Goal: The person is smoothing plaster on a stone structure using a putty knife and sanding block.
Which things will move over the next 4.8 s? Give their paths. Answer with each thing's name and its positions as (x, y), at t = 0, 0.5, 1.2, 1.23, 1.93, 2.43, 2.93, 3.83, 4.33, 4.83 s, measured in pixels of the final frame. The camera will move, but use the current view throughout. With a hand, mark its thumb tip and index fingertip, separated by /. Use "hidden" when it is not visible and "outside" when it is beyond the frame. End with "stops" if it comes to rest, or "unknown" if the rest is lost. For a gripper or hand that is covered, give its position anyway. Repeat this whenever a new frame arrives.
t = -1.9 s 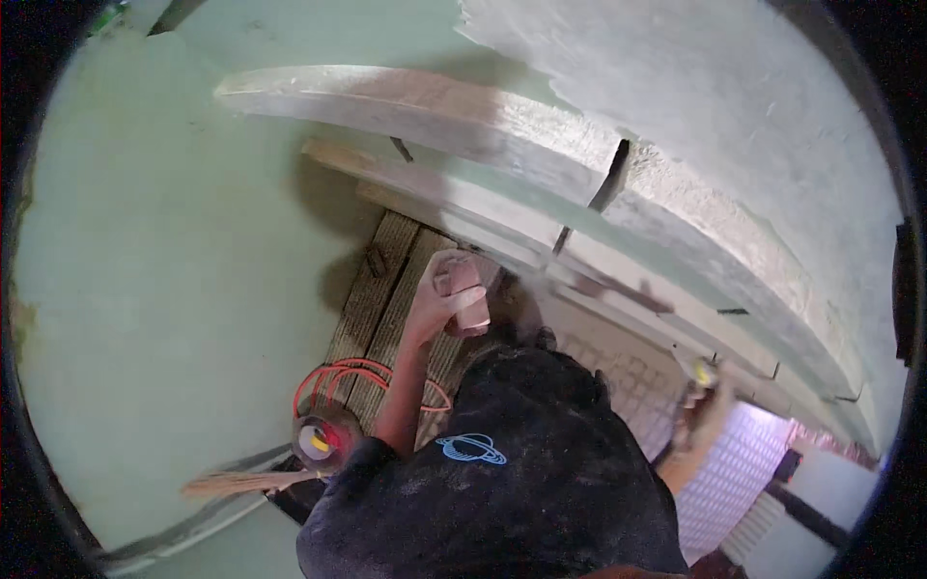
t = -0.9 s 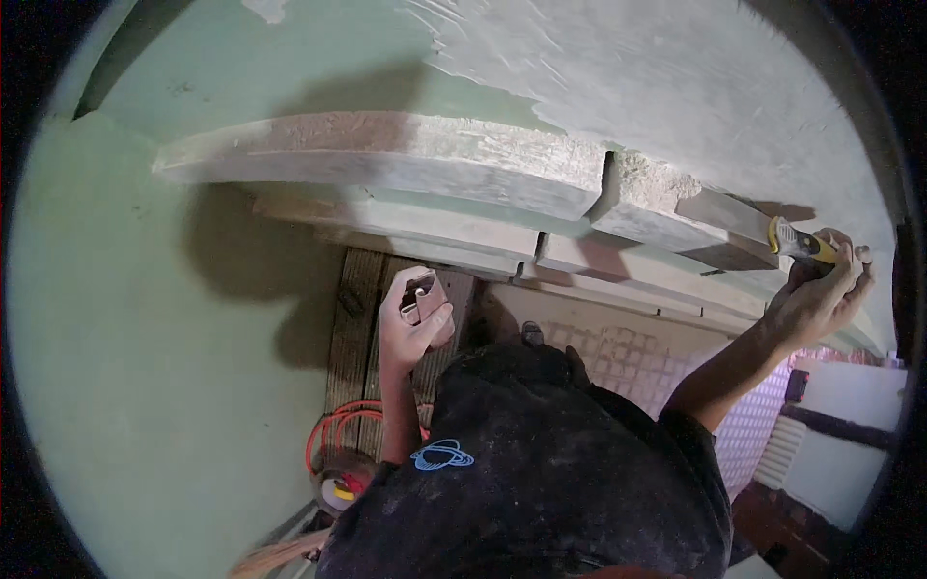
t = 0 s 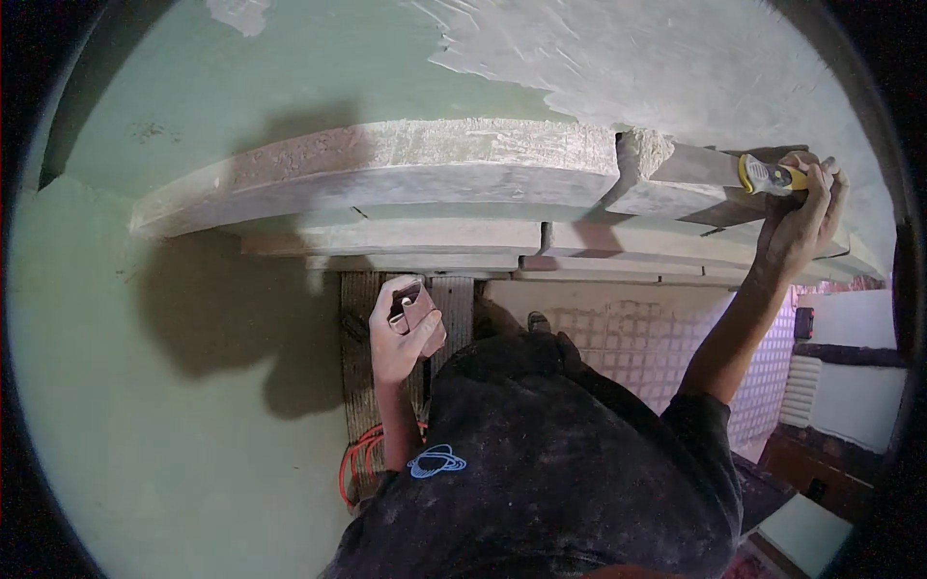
putty knife with yellow and black handle: (742, 172) (744, 166) (722, 159) (724, 161) (532, 208) (472, 220) (520, 233) (647, 167) (648, 160) (646, 169)
folded reddish-brown sandpaper: (417, 316) (415, 314) (417, 318) (417, 317) (440, 338) (425, 314) (459, 298) (629, 240) (637, 231) (630, 241)
left hand: (435, 314)/(415, 283) (433, 315)/(410, 284) (433, 315)/(414, 285) (434, 315)/(416, 285) (474, 347)/(418, 246) (451, 317)/(420, 223) (468, 309)/(473, 212) (624, 245)/(600, 130) (634, 243)/(595, 125) (633, 254)/(602, 134)
right hand: (812, 171)/(818, 161) (831, 166)/(840, 162) (831, 157)/(833, 146) (825, 153)/(827, 141) (583, 270)/(611, 251) (468, 290)/(475, 231) (519, 278)/(524, 237) (672, 214)/(665, 153) (676, 204)/(664, 140) (674, 222)/(662, 156)

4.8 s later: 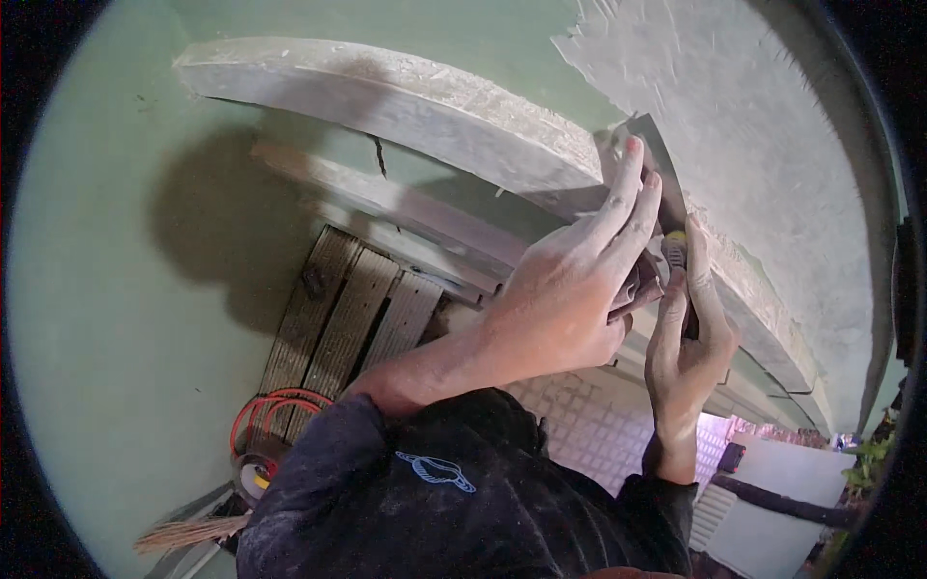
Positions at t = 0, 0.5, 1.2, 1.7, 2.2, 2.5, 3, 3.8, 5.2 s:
putty knife with yellow and black handle: (674, 232) (663, 247) (658, 234) (659, 232) (649, 229) (638, 256) (479, 310) hidden (658, 333)
folded reddish-brown sandpaper: (637, 287) (631, 295) (623, 283) (626, 285) (612, 286) (513, 297) (457, 347) (435, 367) (618, 297)
left hand: (632, 302)/(652, 183) (622, 293)/(649, 189) (616, 285)/(646, 191) (622, 287)/(648, 193) (619, 279)/(637, 188) (529, 290)/(543, 227) (459, 323)/(470, 319) (434, 341)/(440, 348) (641, 299)/(578, 268)
right hand: (679, 288)/(692, 225) (660, 288)/(682, 236) (655, 279)/(674, 231) (653, 278)/(677, 230) (640, 259)/(658, 212) (641, 298)/(649, 247) (483, 359)/(479, 326) (436, 367)/(438, 342) (659, 354)/(661, 336)

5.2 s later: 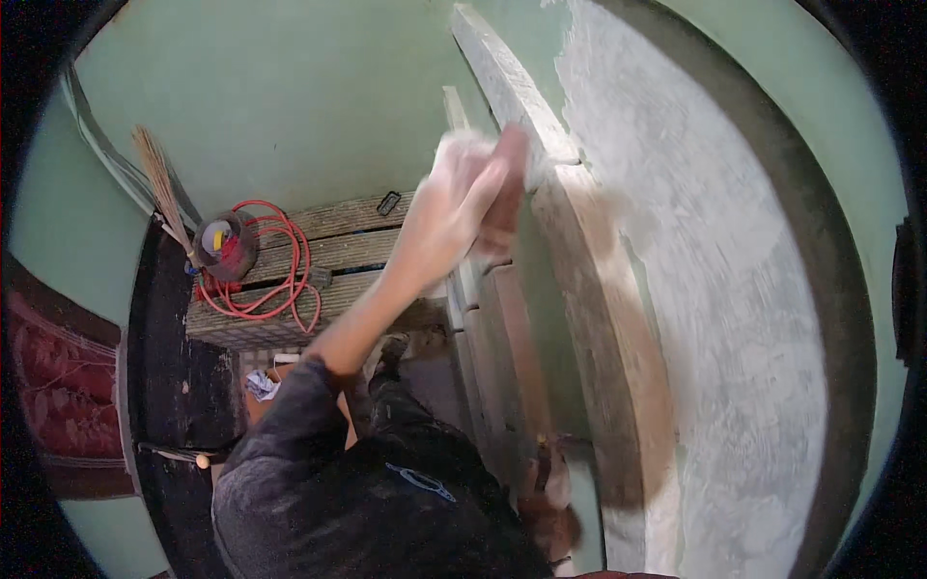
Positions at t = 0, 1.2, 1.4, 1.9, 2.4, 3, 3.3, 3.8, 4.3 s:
folded reddish-brown sandpaper: (500, 191) (539, 61) (572, 104) (568, 112) (566, 87) (585, 93) (536, 22) (526, 6) (552, 17)
left hand: (502, 170)/(492, 158) (531, 39)/(527, 39) (561, 68)/(556, 60) (556, 75)/(552, 65) (559, 52)/(555, 49) (578, 54)/(571, 51) outside outside outside

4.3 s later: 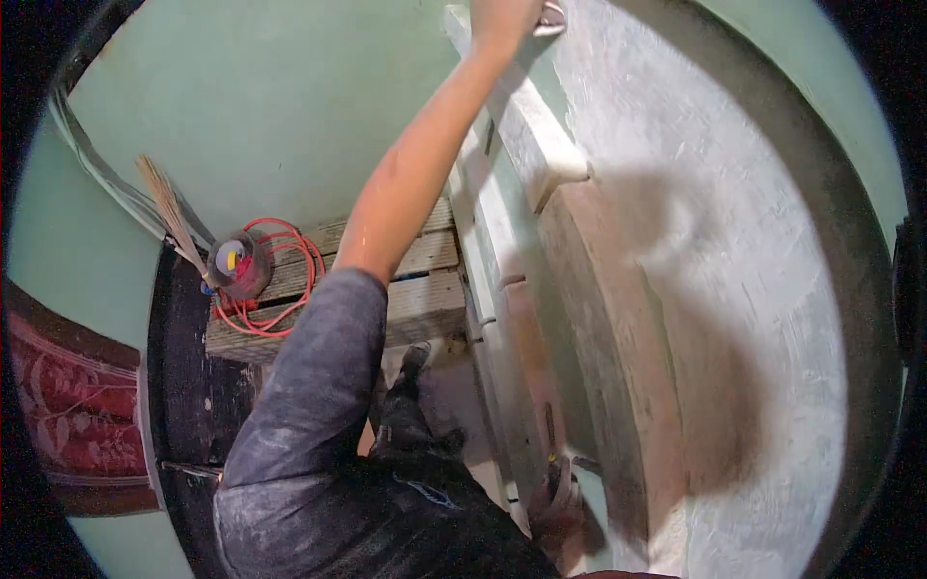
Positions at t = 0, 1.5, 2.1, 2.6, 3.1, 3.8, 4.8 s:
folded reddish-brown sandpaper: (549, 16) (581, 62) (570, 71) (577, 117) (575, 125) (528, 68) (534, 13)
left hand: outside (583, 28)/(577, 16) (554, 24)/(553, 15) (550, 66)/(539, 69) (558, 85)/(544, 87) (511, 34)/(507, 37) outside

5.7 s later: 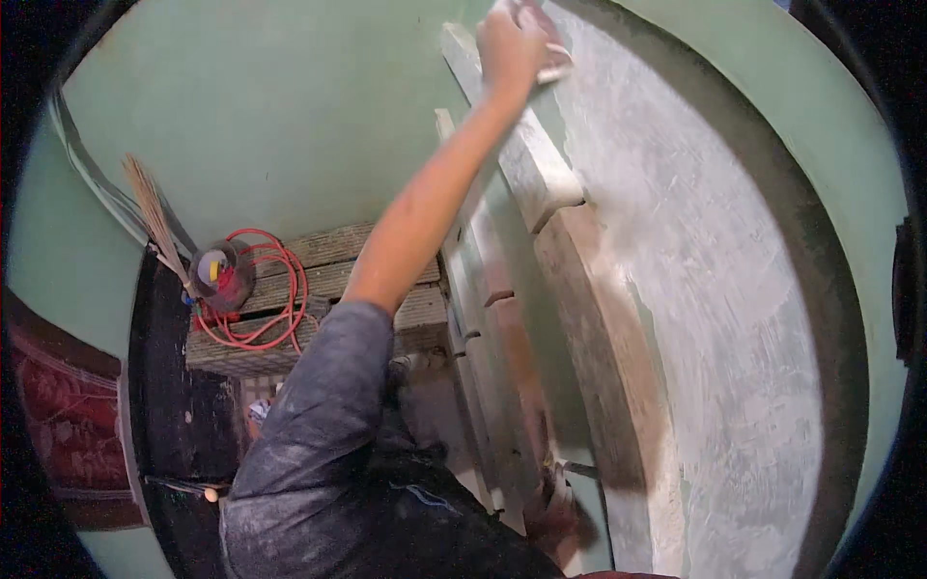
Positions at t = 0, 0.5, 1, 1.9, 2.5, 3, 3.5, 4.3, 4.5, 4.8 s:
putty knife with yellow and black handle: (549, 462) (539, 467) (628, 304) (605, 207) (596, 205) (596, 199) (595, 231) (588, 202) (588, 227) (580, 224)
folded reddish-brown sandpaper: (546, 43) (478, 111) (522, 249) (533, 205) (528, 206) (523, 194) (514, 206) (524, 205) (521, 209) (517, 215)
left hand: (528, 13)/(525, 18) (504, 100)/(461, 81) (524, 252)/(556, 187) (521, 213)/(575, 166) (523, 210)/(570, 167) (520, 194)/(565, 160) (513, 210)/(566, 173) (517, 207)/(565, 172) (525, 196)/(569, 182) (519, 200)/(565, 190)
right hand: (539, 489)/(558, 467) (536, 489)/(548, 475) (605, 343)/(655, 315) (580, 247)/(617, 198) (572, 239)/(608, 191) (566, 228)/(610, 200) (560, 247)/(609, 234) (556, 231)/(601, 205) (547, 251)/(596, 228) (541, 245)/(595, 227)

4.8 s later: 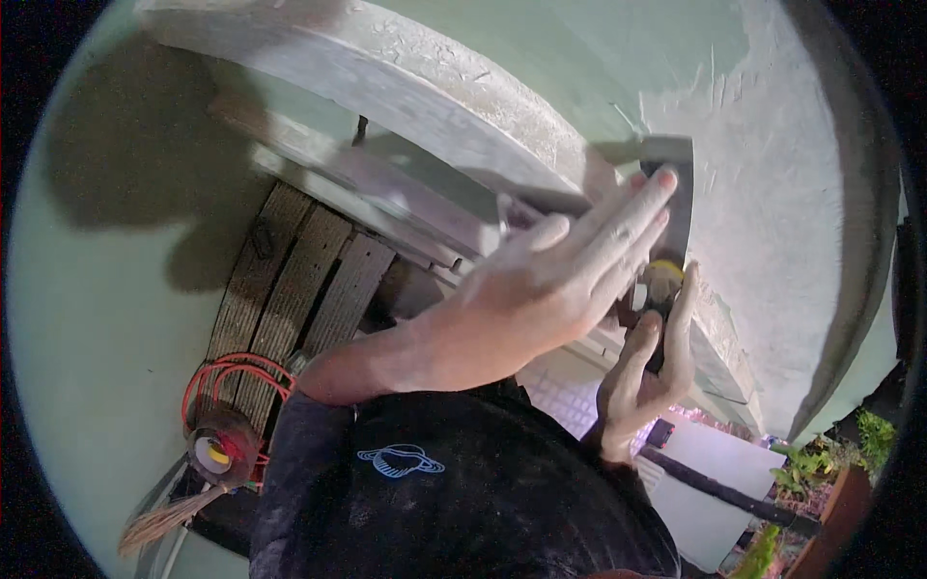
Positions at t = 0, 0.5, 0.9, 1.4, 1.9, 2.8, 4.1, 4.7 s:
putty knife with yellow and black handle: (666, 263) (655, 262) (652, 259) (652, 240) (648, 223) (635, 211) (636, 252) (639, 239)
folded reddish-brown sandpaper: (614, 307) (606, 304) (601, 303) (611, 291) (490, 178) (469, 159) (498, 179) (491, 180)
left hand: (570, 251)/(638, 225) (584, 264)/(638, 220) (586, 258)/(639, 213) (581, 249)/(633, 197) (564, 227)/(630, 187) (555, 216)/(621, 173) (576, 248)/(640, 198) (586, 261)/(653, 188)
right hand: (651, 322)/(687, 267) (638, 316)/(673, 269) (629, 317)/(666, 263) (631, 300)/(666, 244) (626, 292)/(662, 237) (612, 283)/(649, 231) (612, 295)/(641, 250) (624, 284)/(657, 235)

